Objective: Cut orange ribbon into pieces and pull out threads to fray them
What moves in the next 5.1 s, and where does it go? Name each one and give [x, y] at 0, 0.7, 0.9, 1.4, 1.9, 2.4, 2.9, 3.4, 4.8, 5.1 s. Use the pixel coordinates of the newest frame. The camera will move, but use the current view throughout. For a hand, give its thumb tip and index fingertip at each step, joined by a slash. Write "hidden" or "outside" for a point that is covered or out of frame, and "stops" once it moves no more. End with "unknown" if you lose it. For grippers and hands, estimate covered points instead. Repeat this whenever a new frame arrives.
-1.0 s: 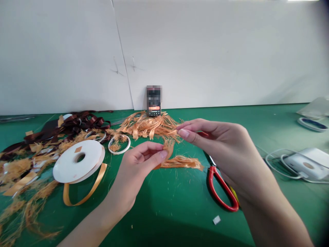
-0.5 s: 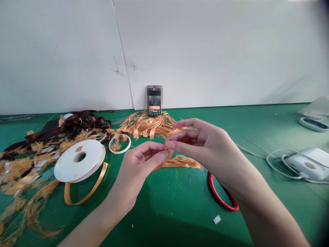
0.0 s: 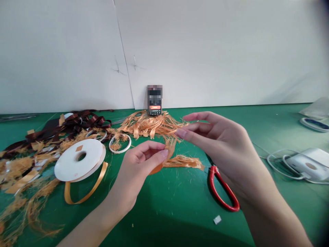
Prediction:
orange ribbon piece with frayed end: [169, 150] [168, 165] [168, 167] [172, 150] [171, 151] [169, 150] [171, 153] [170, 151] [167, 152] [167, 153]
right hand: [179, 129]/[184, 121] [172, 144]/[175, 128] [172, 146]/[174, 129] [180, 131]/[183, 120] [173, 139]/[180, 121] [185, 123]/[195, 110] [174, 146]/[177, 125] [175, 140]/[183, 119] [176, 131]/[178, 122] [178, 129]/[182, 120]

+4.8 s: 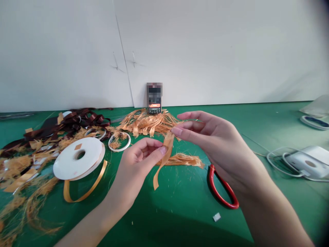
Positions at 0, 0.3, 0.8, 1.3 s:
right hand: [176, 129]/[178, 119] [178, 126]/[182, 118] [171, 133]/[175, 120] [177, 126]/[188, 119]

